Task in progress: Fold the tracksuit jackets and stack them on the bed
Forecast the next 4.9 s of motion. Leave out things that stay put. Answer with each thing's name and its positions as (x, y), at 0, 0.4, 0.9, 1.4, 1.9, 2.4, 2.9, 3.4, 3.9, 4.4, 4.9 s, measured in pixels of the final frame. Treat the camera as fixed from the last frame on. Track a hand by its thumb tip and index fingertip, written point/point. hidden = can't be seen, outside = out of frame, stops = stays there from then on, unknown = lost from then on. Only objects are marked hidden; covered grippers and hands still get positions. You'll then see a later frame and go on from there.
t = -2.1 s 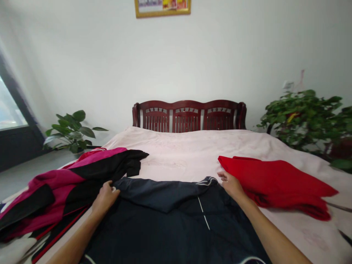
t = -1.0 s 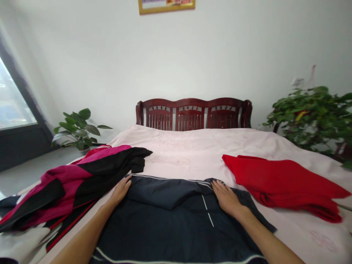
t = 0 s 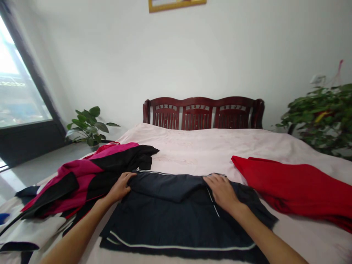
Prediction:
navy jacket with white piping: (184, 214) (184, 214) (183, 213) (185, 216) (187, 215) (185, 215) (190, 215) (199, 213) (212, 217) (215, 217) (209, 216)
left hand: (129, 187)/(136, 175) (130, 187)/(142, 179) (134, 178)/(142, 173) (141, 194)/(150, 184) (151, 199)/(154, 187) (131, 190)/(131, 184) (133, 192)/(133, 195) (161, 172)/(161, 167) (187, 190)/(187, 182) (187, 207)/(187, 192) (171, 201)/(170, 194)
right hand: (216, 189)/(204, 179) (192, 183)/(186, 180) (197, 181)/(189, 177) (187, 185)/(186, 176) (208, 181)/(209, 174) (212, 180)/(217, 174) (159, 213)/(163, 195) (179, 185)/(172, 178) unknown

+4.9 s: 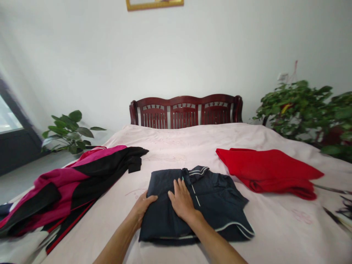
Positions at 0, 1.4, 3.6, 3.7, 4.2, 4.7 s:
navy jacket with white piping: (195, 205) (186, 202) (275, 159) (274, 159) (264, 161) (264, 161)
pink and black jacket: (71, 183) (71, 183) (71, 183) (71, 183) (71, 183) (84, 178)
left hand: (159, 196)/(159, 191) (193, 221)/(193, 202) (157, 202)/(156, 193) (156, 202)/(157, 194) (129, 198)/(132, 186) (52, 190)/(40, 192)
right hand: (169, 191)/(174, 180) (184, 180)/(185, 170) (281, 166)/(294, 160) (262, 170)/(271, 163) (205, 191)/(203, 185) (205, 191)/(204, 185)

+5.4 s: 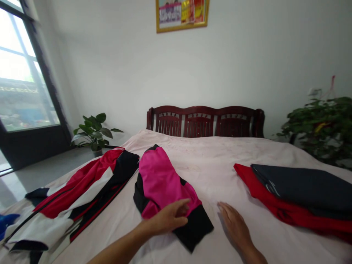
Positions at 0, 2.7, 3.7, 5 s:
pink and black jacket: (165, 192) (193, 204) (194, 202) (189, 206)
left hand: (187, 217)/(190, 198) (139, 183)/(137, 176) unknown
right hand: (221, 209)/(217, 204) (265, 207)/(264, 201) (211, 177)/(214, 180) (200, 188)/(194, 190)

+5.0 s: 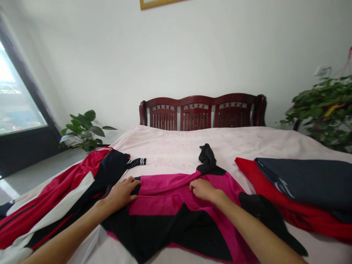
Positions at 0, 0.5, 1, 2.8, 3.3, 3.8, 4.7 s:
pink and black jacket: (184, 211) (184, 206) (184, 207) (179, 214) (177, 222) (184, 221) (178, 216)
right hand: (196, 190)/(190, 192) (190, 174)/(189, 162) (222, 176)/(226, 176) (267, 211)/(263, 204) outside (222, 256)/(206, 230) outside/(232, 253)

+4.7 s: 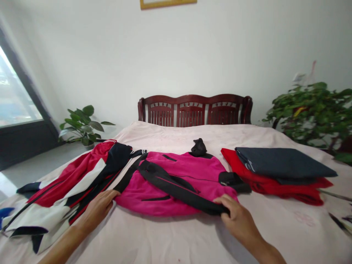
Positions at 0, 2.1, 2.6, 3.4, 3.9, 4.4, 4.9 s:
pink and black jacket: (176, 185) (183, 180) (181, 181) (182, 180) stops
left hand: (113, 200)/(121, 195) (154, 189)/(158, 182) (186, 173)/(184, 168) (170, 167)/(173, 162) (131, 178)/(141, 170) (136, 171)/(139, 170) (150, 145)/(153, 144)

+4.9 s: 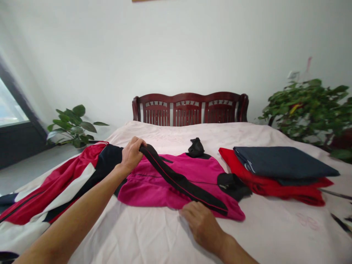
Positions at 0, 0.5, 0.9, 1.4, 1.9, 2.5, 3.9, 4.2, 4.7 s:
pink and black jacket: (177, 183) (179, 184) (178, 184) (179, 184) (174, 193) (174, 200) (174, 196) (174, 200) (172, 199)
left hand: (143, 149)/(146, 147) (122, 182)/(129, 178) (119, 191)/(127, 189) unknown
right hand: (191, 214)/(181, 207) (205, 194)/(202, 190) (214, 208)/(206, 199) (226, 220)/(207, 206) (224, 217)/(206, 213) (193, 177)/(190, 168) (214, 166)/(213, 169) (215, 176)/(216, 174) (199, 155)/(203, 158)

